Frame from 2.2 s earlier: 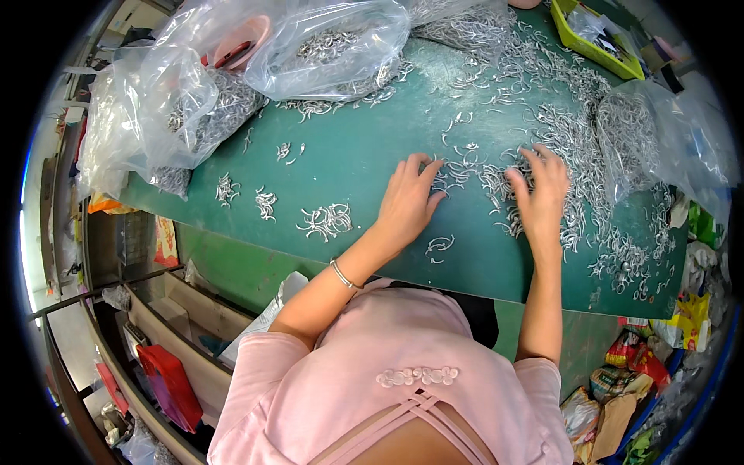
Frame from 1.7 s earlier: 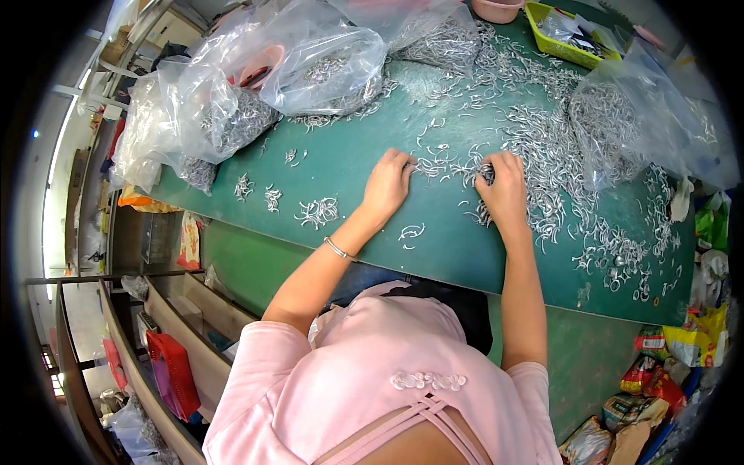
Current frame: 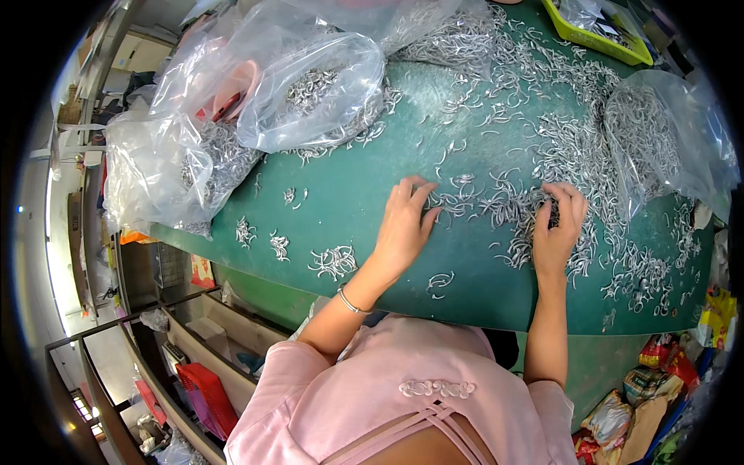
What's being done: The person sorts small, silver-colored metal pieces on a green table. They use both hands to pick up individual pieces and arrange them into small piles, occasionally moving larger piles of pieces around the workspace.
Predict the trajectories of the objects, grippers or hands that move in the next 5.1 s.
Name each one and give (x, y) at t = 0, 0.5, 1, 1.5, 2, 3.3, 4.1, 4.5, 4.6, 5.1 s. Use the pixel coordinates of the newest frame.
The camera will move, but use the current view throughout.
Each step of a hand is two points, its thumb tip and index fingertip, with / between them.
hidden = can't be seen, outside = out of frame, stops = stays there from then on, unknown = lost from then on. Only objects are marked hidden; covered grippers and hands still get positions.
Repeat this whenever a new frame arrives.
handful of small silver metal pieces: hidden hidden hidden hidden (421, 198) (428, 235) (417, 223) (409, 212) (413, 214) (410, 208)
left hand: (435, 210)/(434, 184) (426, 207)/(431, 187) (428, 202)/(427, 191) (433, 202)/(433, 197) (430, 204)/(436, 194) (428, 221)/(444, 210) (412, 207)/(430, 202) (407, 195)/(423, 188) (410, 195)/(425, 186) (408, 193)/(418, 178)
right hand: (546, 204)/(546, 185) (477, 180)/(479, 171) (479, 181)/(482, 174) (515, 177)/(518, 167) (458, 205)/(463, 196) (467, 172)/(467, 152) (434, 146)/(433, 136) (431, 131)/(431, 118) (435, 129)/(436, 117) (463, 136)/(467, 126)

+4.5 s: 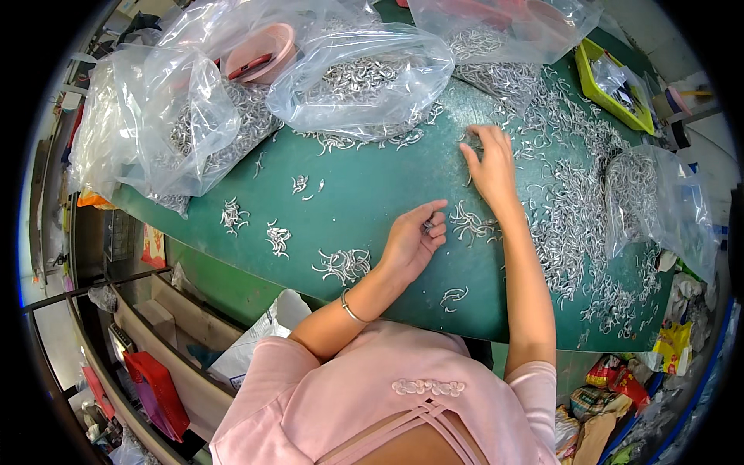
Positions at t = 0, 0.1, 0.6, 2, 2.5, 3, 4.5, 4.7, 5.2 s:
handful of small silver metal pieces: (428, 226) (432, 227) (430, 221) (409, 231) (415, 232) (419, 232) (406, 239) (412, 241) (349, 218)
left hand: (430, 208)/(444, 204) (433, 209)/(446, 203) (431, 207)/(440, 194) (411, 224)/(418, 208) (414, 220)/(422, 208) (416, 219)/(426, 210) (402, 222)/(424, 213) (410, 222)/(425, 214) (341, 206)/(354, 194)
right hand: (460, 151)/(464, 140) (460, 149)/(464, 139) (485, 162)/(491, 154) (457, 204)/(461, 193) (451, 192)/(456, 183) (457, 188)/(465, 184) (430, 195)/(438, 187) (436, 188)/(440, 183) (441, 209)/(444, 194)

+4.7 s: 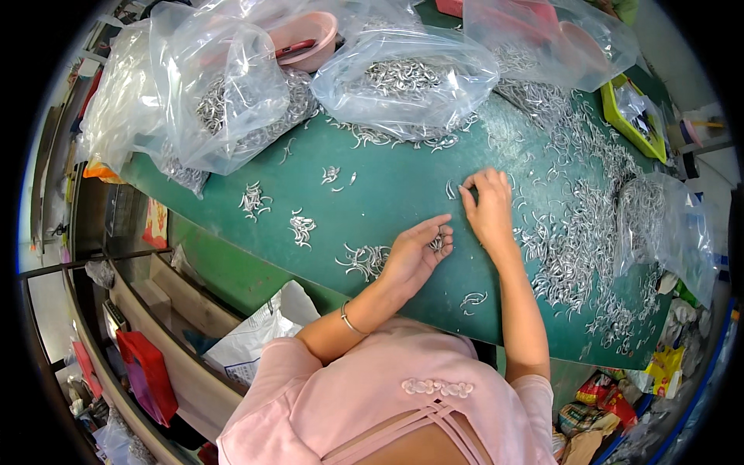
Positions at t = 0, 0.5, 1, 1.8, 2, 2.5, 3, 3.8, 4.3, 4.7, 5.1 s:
handful of small silver metal pieces: (436, 243) (377, 215) (322, 172) (328, 175) stops
handful of small silver metal pieces: hidden hidden hidden hidden hidden (457, 266) hidden hidden hidden (439, 252) hidden
left hand: (435, 224)/(449, 218) (370, 203)/(382, 191) (321, 169)/(323, 156) (472, 192)/(481, 177) (476, 182)/(479, 174) (470, 253)/(477, 255) (450, 233)/(447, 225) (458, 247)/(468, 246) (464, 251)/(473, 253) (454, 250)/(459, 245) (457, 244)/(460, 229)
right hand: (461, 194)/(466, 189) (466, 215)/(471, 200) (473, 259)/(476, 246) (501, 209)/(508, 197) (503, 194)/(507, 192) (502, 246)/(505, 237) (496, 252)/(503, 234) (484, 222)/(487, 212) (485, 228)/(487, 223) (487, 232)/(491, 225) (484, 226)/(488, 217)

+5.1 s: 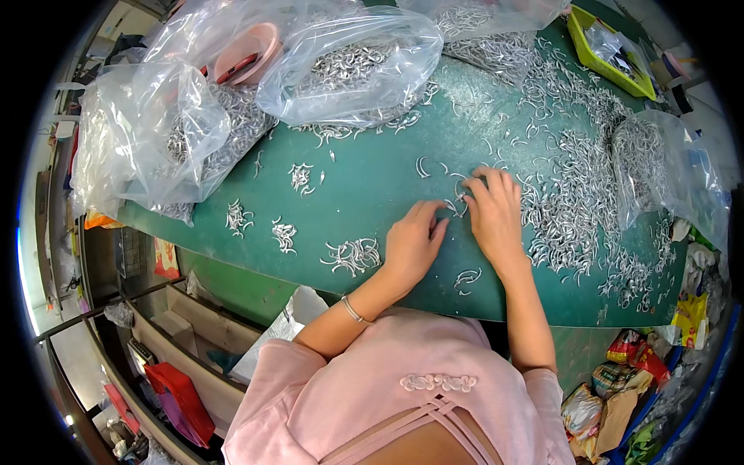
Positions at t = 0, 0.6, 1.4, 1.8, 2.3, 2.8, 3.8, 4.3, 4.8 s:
handful of small silver metal pieces: hidden hidden (452, 246) (450, 239) (455, 238) (471, 211) (464, 215) (459, 210) (461, 200)
left hand: (443, 222)/(444, 206) (449, 208)/(447, 202) (456, 229)/(472, 224) (454, 225)/(468, 215) (459, 223)/(475, 216) (477, 190)/(493, 190) (475, 197)/(490, 191) (469, 192)/(486, 187) (455, 179)/(476, 180)
right hand: (469, 198)/(471, 188) (502, 209)/(506, 202) (512, 193)/(525, 172) (504, 184)/(510, 171) (485, 164)/(494, 163) (501, 159)/(509, 157) (500, 125)/(509, 118) (485, 127)/(492, 124) (516, 183)/(517, 176)

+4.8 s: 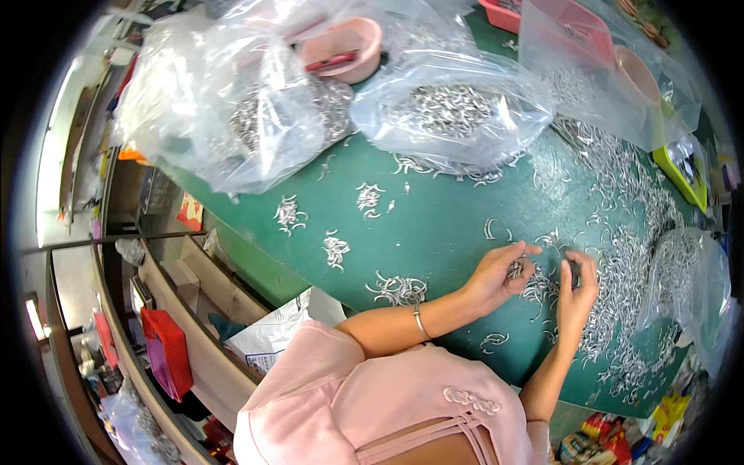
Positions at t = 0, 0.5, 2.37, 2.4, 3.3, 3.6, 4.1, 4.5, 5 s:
handful of small silver metal pieces: (515, 269) (363, 191) stops
left hand: (515, 247)/(533, 253) (353, 177)/(366, 165) (340, 226)/(338, 224) (341, 230)/(340, 228) (464, 278)/(477, 263) (521, 289)/(544, 277) (508, 277)/(521, 258) (511, 279)/(523, 264) (505, 277)/(509, 273)
right hand: (565, 265)/(569, 258) (546, 294)/(547, 290) (559, 300)/(562, 293) (558, 300)/(562, 293) (566, 307)/(586, 295) (584, 292)/(602, 277) (543, 287)/(549, 285) (545, 287)/(552, 283) (557, 306)/(561, 296)

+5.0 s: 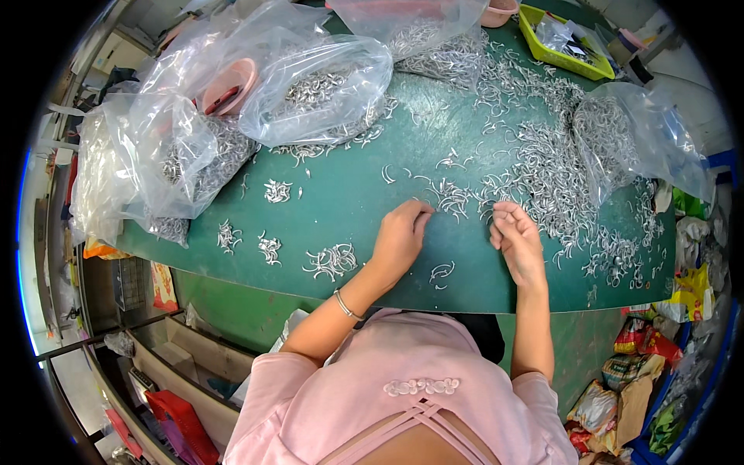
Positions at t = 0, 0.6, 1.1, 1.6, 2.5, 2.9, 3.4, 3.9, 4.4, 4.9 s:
few curved silver metal pieces: (498, 213) (462, 242) (435, 241) (376, 241) (295, 237) (272, 246) stops
left hand: (426, 215)/(427, 209) (421, 234)/(423, 226) (427, 246)/(429, 234) (373, 247)/(373, 233) (286, 228)/(282, 214) (382, 193)/(390, 173) (408, 184)/(410, 178) (397, 205)/(401, 199) (431, 205)/(432, 200) (358, 199)/(358, 192)
right hand: (491, 218)/(492, 209) (457, 245)/(460, 240) (436, 247)/(436, 237) (384, 244)/(377, 236) (304, 240)/(296, 230) (434, 190)/(434, 179) (448, 178)/(447, 162) (455, 212)/(455, 196) (454, 192)/(457, 180) (369, 208)/(368, 192)

